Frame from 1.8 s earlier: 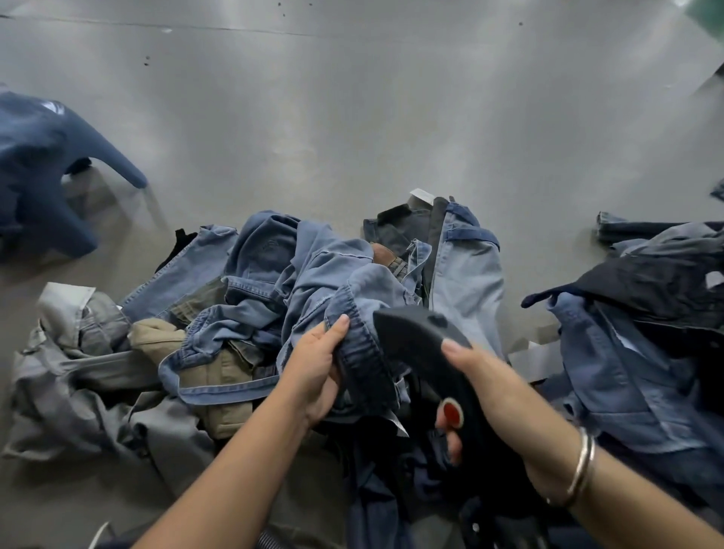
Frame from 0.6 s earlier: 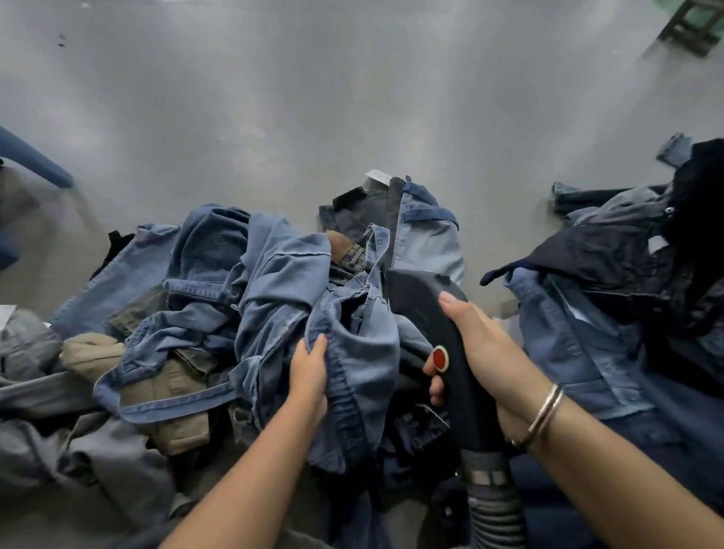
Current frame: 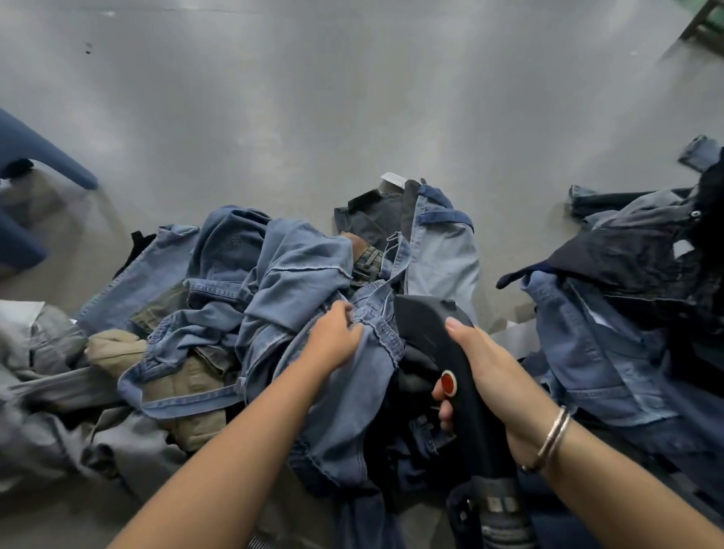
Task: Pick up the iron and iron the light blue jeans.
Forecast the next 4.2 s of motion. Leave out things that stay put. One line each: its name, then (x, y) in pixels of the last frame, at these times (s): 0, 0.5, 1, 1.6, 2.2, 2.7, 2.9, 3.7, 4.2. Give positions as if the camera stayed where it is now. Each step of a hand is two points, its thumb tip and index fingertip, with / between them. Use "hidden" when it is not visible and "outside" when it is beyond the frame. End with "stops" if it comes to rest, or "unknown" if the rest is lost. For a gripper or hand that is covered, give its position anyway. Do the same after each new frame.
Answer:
black handheld iron with red button and hose: (455, 360) (461, 361) (451, 340) (451, 339) (479, 326) (475, 330) (487, 323) (413, 384) (425, 371)
light blue jeans: (322, 334) (326, 332) (325, 331) (323, 329) (321, 338) (324, 331) (329, 335) (319, 319) (317, 324)
left hand: (358, 325)/(351, 312) (362, 342)/(364, 319) (389, 364)/(407, 337) (368, 366)/(388, 326) (296, 344)/(306, 335) (364, 367)/(342, 341) (398, 333)/(384, 359) (336, 313)/(373, 327) (337, 323)/(366, 331)
right hand: (441, 317)/(427, 340) (446, 317)/(432, 339) (437, 292)/(428, 320) (434, 291)/(422, 326) (466, 279)/(446, 312) (463, 276)/(447, 303) (477, 270)/(458, 299) (399, 335)/(385, 345) (415, 320)/(401, 346)

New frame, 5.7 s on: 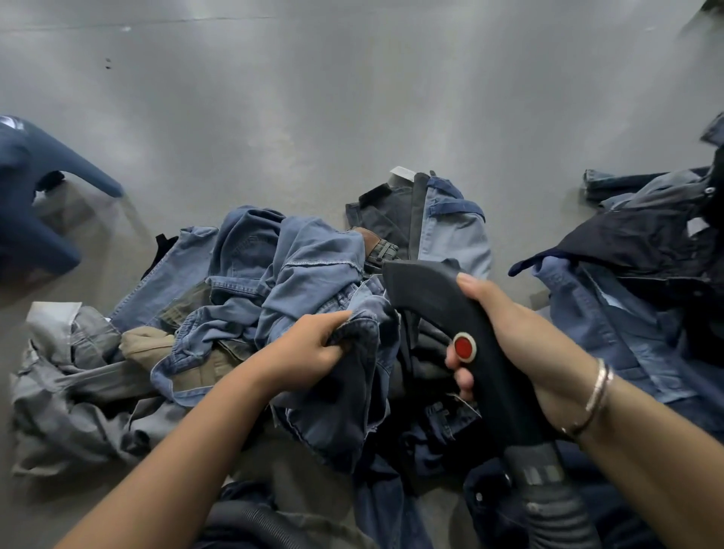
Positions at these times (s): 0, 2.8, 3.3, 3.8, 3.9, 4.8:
black handheld iron with red button and hose: (469, 323) (451, 305) (491, 223) (442, 297) (450, 287) (501, 244)
light blue jeans: (328, 323) (337, 291) (339, 284) (329, 300) (330, 306) (340, 286)
left hand: (344, 340)/(360, 337) (360, 254)/(362, 208) (358, 290)/(363, 214) (364, 277)/(369, 201) (360, 287)/(367, 210) (299, 194)/(336, 194)
right hand: (446, 275)/(438, 346) (436, 263)/(423, 276) (494, 171)/(440, 215) (428, 249)/(402, 280) (448, 246)/(402, 278) (500, 191)/(452, 235)

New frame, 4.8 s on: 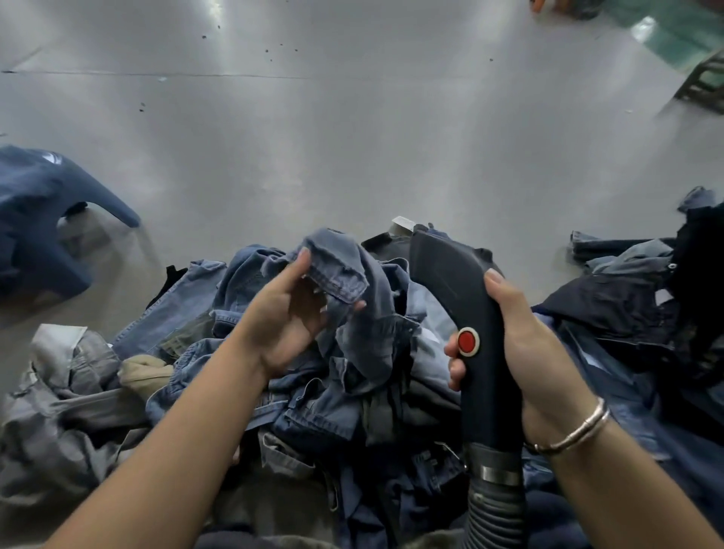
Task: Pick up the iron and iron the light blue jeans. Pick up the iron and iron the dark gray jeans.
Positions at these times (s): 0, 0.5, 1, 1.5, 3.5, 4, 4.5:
black handheld iron with red button and hose: (480, 311) (453, 350) (452, 324) (489, 335) (621, 383) (599, 356) (578, 330)
light blue jeans: (339, 334) (342, 349) (336, 341) (346, 334) outside (697, 220) (697, 220)
left hand: (310, 251)/(341, 252) (360, 329)/(374, 280) (344, 384)/(379, 331) (352, 335)/(346, 304) unknown
right hand: (478, 269)/(439, 299) (455, 315)/(420, 324) (446, 279)/(415, 305) (483, 291)/(457, 315) (584, 419)/(579, 394) unknown

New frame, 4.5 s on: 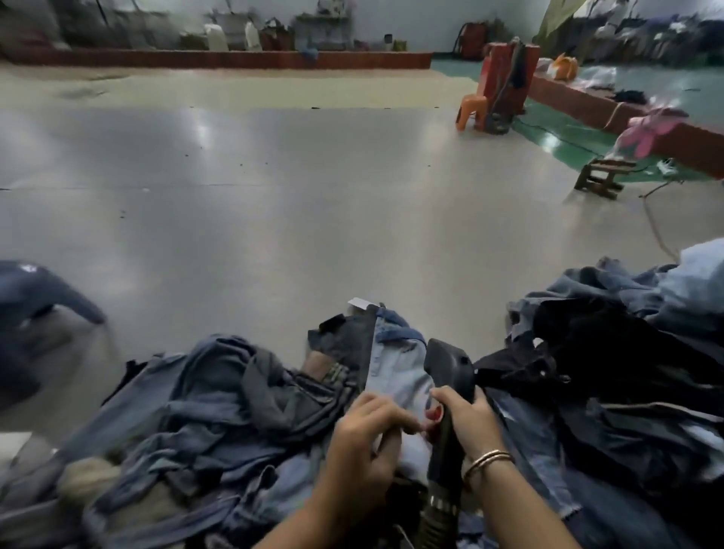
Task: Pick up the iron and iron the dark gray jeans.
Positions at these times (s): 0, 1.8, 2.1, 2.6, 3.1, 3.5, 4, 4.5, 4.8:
black handheld iron with red button and hose: (449, 391) (403, 362) (371, 402) (396, 378) (426, 367) (421, 375) (385, 390) (369, 405) (365, 405)
dark gray jeans: (294, 396) (300, 312) (303, 409) (315, 403) (308, 335) (297, 433) (301, 444) stops
left hand: (400, 419)/(421, 433) (288, 316)/(285, 321) (308, 516)/(308, 516) (346, 435)/(325, 420) (251, 333)/(277, 320) outside/(258, 526) (326, 520)/(346, 477) outside/(285, 538) (269, 524)/(276, 509)
right hand: (411, 310)/(422, 307) (367, 370)/(379, 363) (342, 394)/(348, 405) (375, 377)/(384, 387) (405, 366)/(413, 374) (399, 374)/(407, 384) (361, 389)/(367, 389) (342, 403)/(350, 400) (340, 404)/(347, 399)

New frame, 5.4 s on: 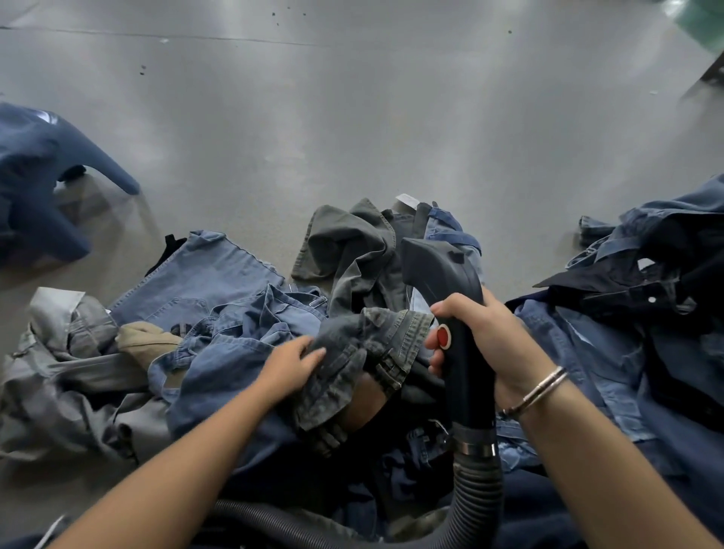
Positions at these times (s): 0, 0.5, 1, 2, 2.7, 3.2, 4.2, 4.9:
black handheld iron with red button and hose: (458, 310) (512, 298) (462, 309) (444, 308) (428, 305) (379, 357) (458, 296) (439, 315)
dark gray jeans: (360, 340) (333, 313) (331, 312) (306, 297) (336, 326) (314, 289) (316, 323) (338, 308)
left hand: (324, 352)/(317, 354) (314, 306)/(312, 264) (317, 331)/(303, 343) (270, 217)/(313, 242) (340, 272)/(375, 295) (288, 240)/(341, 259) (271, 346)/(277, 318) (320, 314)/(282, 311)
right hand: (427, 305)/(433, 299) (484, 295)/(493, 308) (427, 309)/(438, 297) (404, 355)/(416, 314) (388, 334)/(402, 320) (356, 396)/(339, 344) (425, 306)/(438, 301) (406, 327)/(410, 305)

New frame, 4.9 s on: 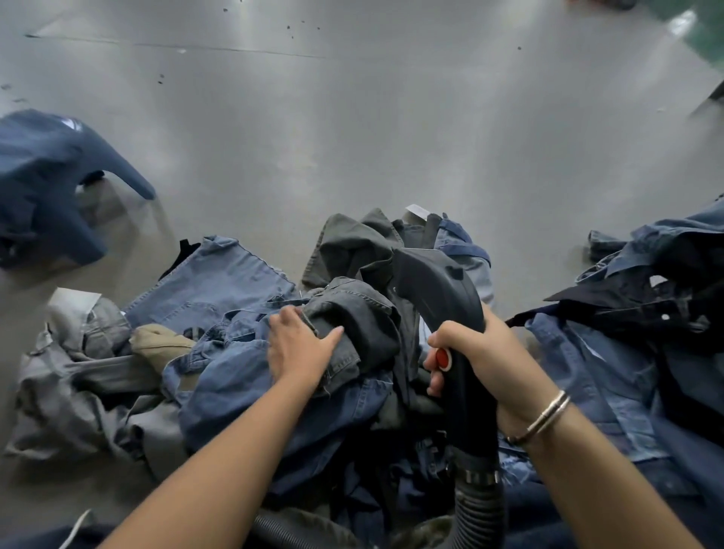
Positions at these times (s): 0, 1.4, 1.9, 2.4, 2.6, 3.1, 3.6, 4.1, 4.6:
black handheld iron with red button and hose: (458, 328) (430, 333) (377, 409) (372, 411) (418, 336) (454, 337) (457, 340) (452, 347) (446, 412)
dark gray jeans: (351, 317) (334, 332) (333, 312) (323, 306) (324, 321) (329, 326) (331, 326) (339, 326) (337, 290)
left hand: (333, 322)/(296, 318) (313, 306)/(350, 306) (298, 289)/(330, 288) (285, 279)/(322, 279) (290, 283)/(331, 288) (360, 415)/(342, 351) (327, 400)/(309, 356) (323, 354)/(330, 348) (327, 293)/(330, 280)
right hand: (425, 338)/(429, 317) (389, 352)/(402, 352) (348, 446)/(338, 405) (343, 453)/(330, 408) (385, 351)/(394, 346) (422, 347)/(430, 335) (424, 348)/(432, 335) (417, 351)/(421, 330) (417, 448)/(392, 384)

